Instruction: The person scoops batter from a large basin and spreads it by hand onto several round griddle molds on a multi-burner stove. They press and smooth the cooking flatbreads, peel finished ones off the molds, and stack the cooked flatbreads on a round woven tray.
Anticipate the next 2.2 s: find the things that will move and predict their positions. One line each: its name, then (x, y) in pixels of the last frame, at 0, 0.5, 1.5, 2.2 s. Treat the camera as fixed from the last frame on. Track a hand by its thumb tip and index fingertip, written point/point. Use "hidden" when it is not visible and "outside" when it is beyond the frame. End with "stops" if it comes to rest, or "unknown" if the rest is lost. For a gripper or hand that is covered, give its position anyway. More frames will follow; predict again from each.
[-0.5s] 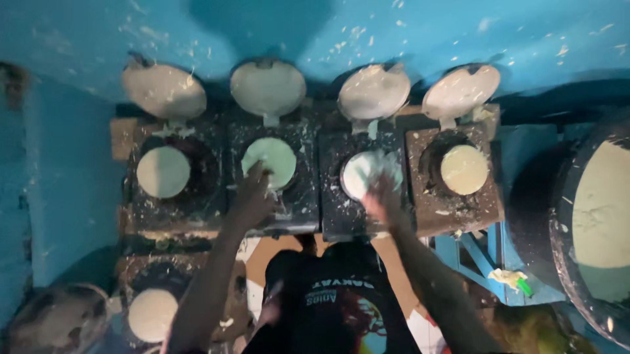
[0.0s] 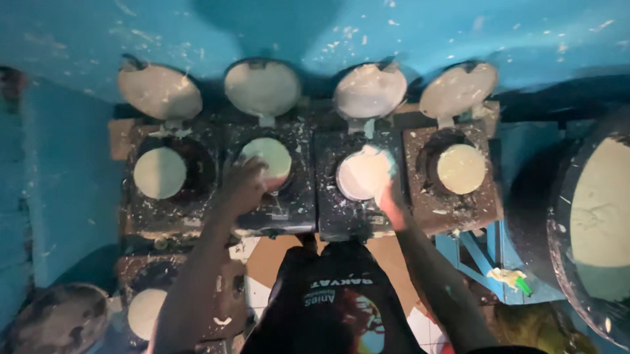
lump of sticky white dough: (372, 169) (414, 146) (380, 163) (270, 158)
thin round pale flatbread: (266, 159) (263, 163) (237, 153) (149, 307)
left hand: (264, 184)/(264, 169) (252, 197)/(262, 173) (229, 177)/(228, 169) (175, 325)/(161, 311)
right hand: (362, 178)/(364, 167) (418, 149)/(413, 140) (377, 150)/(360, 151) (263, 171)/(265, 158)

